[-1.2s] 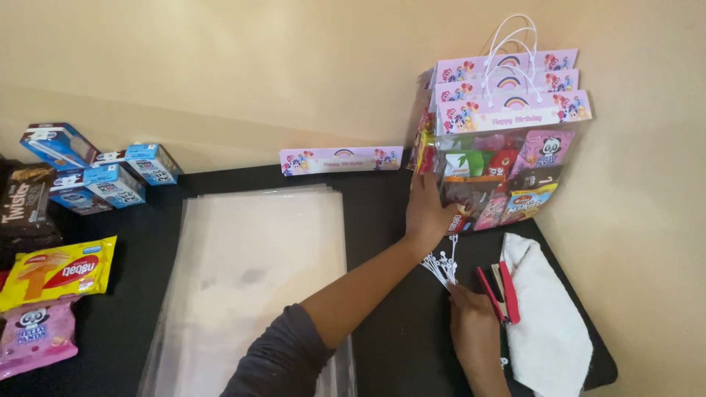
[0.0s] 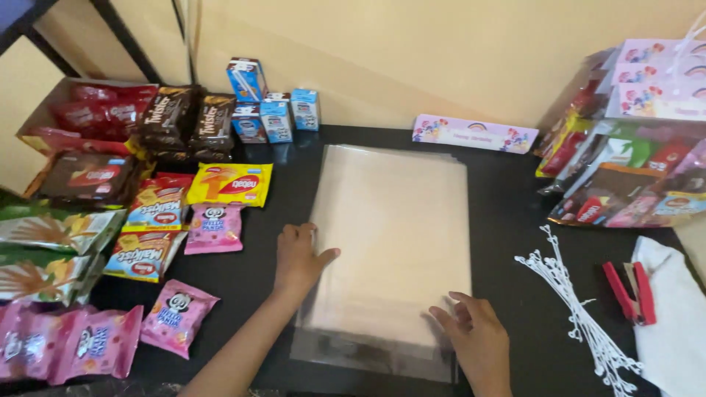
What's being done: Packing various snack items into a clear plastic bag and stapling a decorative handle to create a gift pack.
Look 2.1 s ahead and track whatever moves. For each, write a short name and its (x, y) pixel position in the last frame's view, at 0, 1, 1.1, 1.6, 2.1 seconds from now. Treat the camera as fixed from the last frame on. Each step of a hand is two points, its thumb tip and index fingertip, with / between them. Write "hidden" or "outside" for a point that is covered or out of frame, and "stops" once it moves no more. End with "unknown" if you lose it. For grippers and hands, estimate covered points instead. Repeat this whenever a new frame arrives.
clear plastic bag: (384, 262) (373, 242) (369, 243) (376, 250) (370, 252)
left hand: (336, 251)/(314, 230) (310, 220)/(307, 224) (311, 218)/(312, 221) (329, 238)/(319, 207) (325, 242)/(315, 208)
right hand: (438, 313)/(453, 299) (383, 368)/(383, 322) (380, 356)/(378, 322) (357, 335)/(355, 316) (153, 324)/(153, 270)

